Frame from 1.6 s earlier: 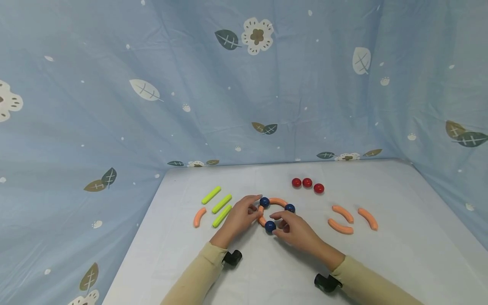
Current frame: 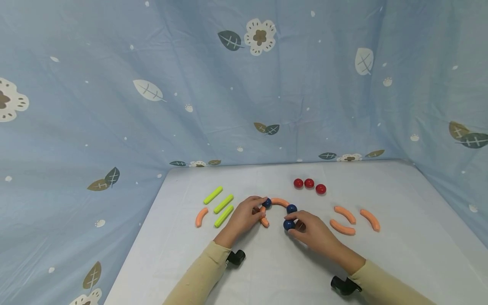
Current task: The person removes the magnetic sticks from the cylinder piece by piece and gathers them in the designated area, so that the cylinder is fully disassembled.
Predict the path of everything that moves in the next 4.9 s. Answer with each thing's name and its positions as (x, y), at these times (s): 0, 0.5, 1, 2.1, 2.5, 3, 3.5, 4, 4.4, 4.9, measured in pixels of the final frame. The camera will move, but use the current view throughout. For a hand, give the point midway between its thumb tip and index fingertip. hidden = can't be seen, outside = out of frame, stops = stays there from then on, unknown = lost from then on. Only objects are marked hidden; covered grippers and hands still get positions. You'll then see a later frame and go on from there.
blue magnetic ball: (289, 225) (304, 209) (308, 197) stops
blue magnetic ball: (267, 202) (267, 203) (267, 203) (267, 203) (267, 203) (267, 203) (264, 207) (263, 212) stops
curved orange magnetic stick: (263, 216) (263, 217) (263, 217) (263, 217) (263, 217) (263, 217) (263, 222) (265, 229) stops
right hand: (286, 227) (303, 212) (306, 198) (308, 196) (308, 196) (305, 202) (299, 210) (294, 212) (287, 213) (286, 213)

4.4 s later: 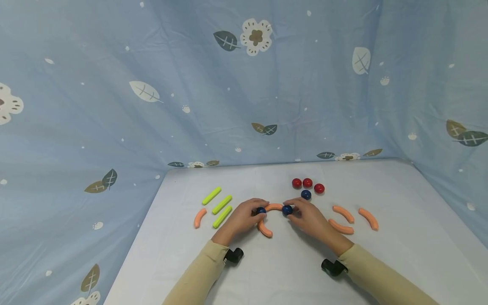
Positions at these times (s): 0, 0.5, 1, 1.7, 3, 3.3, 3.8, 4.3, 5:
blue magnetic ball: (287, 210) (288, 211) (288, 210) (287, 210) (292, 199) (292, 193) stops
right hand: (285, 213) (284, 213) (285, 213) (285, 213) (292, 202) (290, 195) stops

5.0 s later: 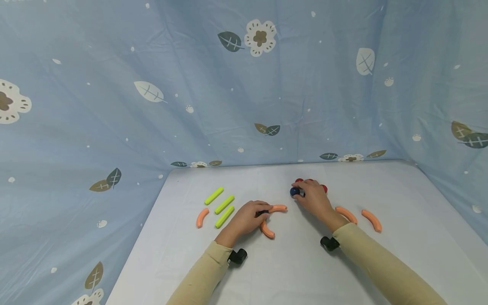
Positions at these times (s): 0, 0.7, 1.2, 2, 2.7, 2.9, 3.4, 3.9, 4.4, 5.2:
curved orange magnetic stick: (278, 208) (278, 208) (278, 208) (276, 209) (281, 212) (282, 215) (281, 215) (281, 216) (284, 218) (316, 218)
right hand: (293, 193) (295, 198) (292, 206) (273, 207) (278, 214) (279, 217) (278, 217) (277, 218) (280, 220) (312, 219)

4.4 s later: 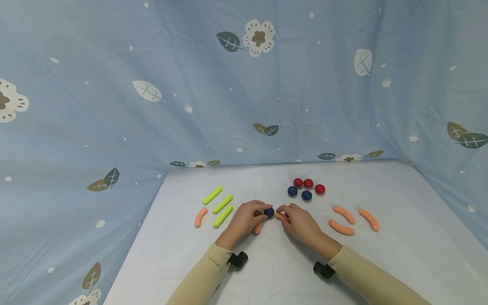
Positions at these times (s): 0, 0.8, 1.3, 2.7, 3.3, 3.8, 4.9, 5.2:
curved orange magnetic stick: (282, 218) (314, 217) (315, 217) hidden (318, 220) stops
left hand: (269, 213) (269, 214) (269, 213) (262, 213) (257, 218) stops
right hand: (279, 219) (310, 218) (311, 219) (280, 216) (266, 216) (267, 220) (269, 220) (271, 210)

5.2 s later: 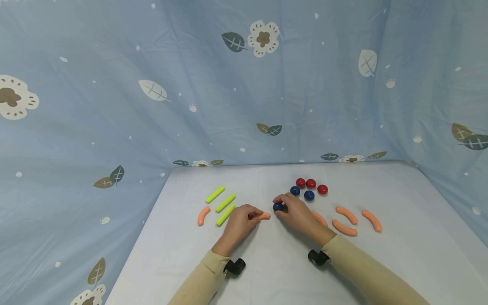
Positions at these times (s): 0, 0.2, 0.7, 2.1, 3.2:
blue magnetic ball: (278, 207) (276, 200) (272, 188) stops
curved orange magnetic stick: (261, 217) (261, 217) (261, 217) (261, 217) (247, 199)
left hand: (261, 219) (261, 218) (262, 218) (262, 218) (247, 201)
right hand: (274, 210) (273, 202) (269, 189) (272, 190) (275, 233)

